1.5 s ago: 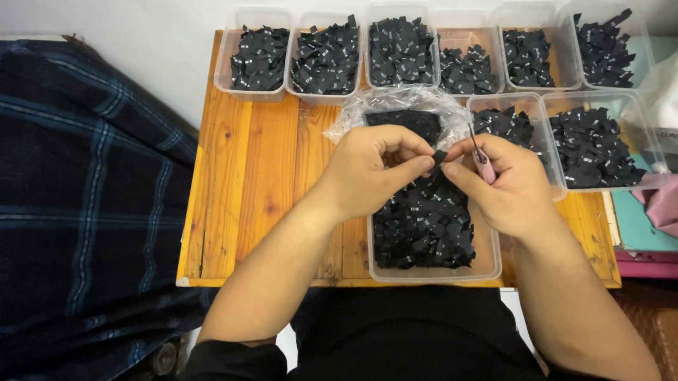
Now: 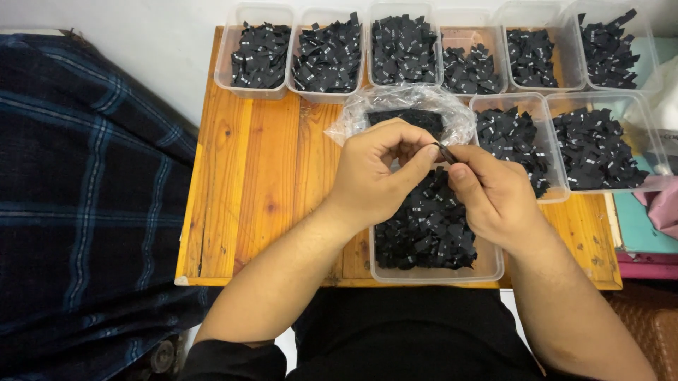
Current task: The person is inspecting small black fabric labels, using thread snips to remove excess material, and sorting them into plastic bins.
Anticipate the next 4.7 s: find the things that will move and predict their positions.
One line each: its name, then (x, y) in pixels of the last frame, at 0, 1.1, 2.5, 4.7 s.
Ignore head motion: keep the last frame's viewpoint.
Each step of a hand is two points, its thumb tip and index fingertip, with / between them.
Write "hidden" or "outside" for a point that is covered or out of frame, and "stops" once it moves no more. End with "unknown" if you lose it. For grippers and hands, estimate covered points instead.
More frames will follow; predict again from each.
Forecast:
left hand: (433, 147)/(435, 148) (432, 143)/(433, 147) (434, 148)/(439, 155) (302, 69)/(292, 48)
right hand: (458, 160)/(439, 157) (456, 154)/(437, 151) (458, 159)/(438, 158) outside

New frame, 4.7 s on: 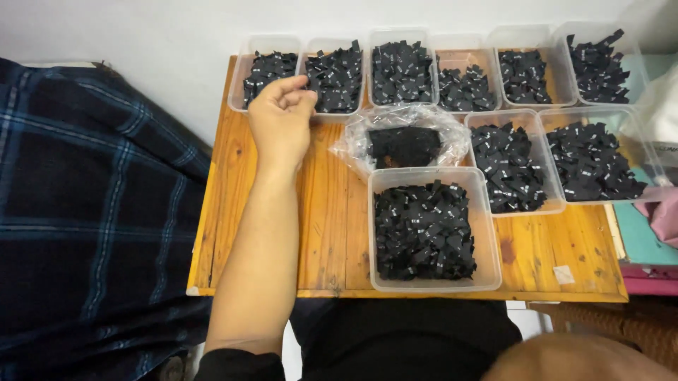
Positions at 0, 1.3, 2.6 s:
pink thread snips: hidden (591, 187) (562, 211)
left hand: (308, 95)/(299, 76) (425, 216)/(440, 215) (428, 224)/(423, 222)
right hand: outside (562, 173)/(563, 173) (511, 215)/(510, 185)

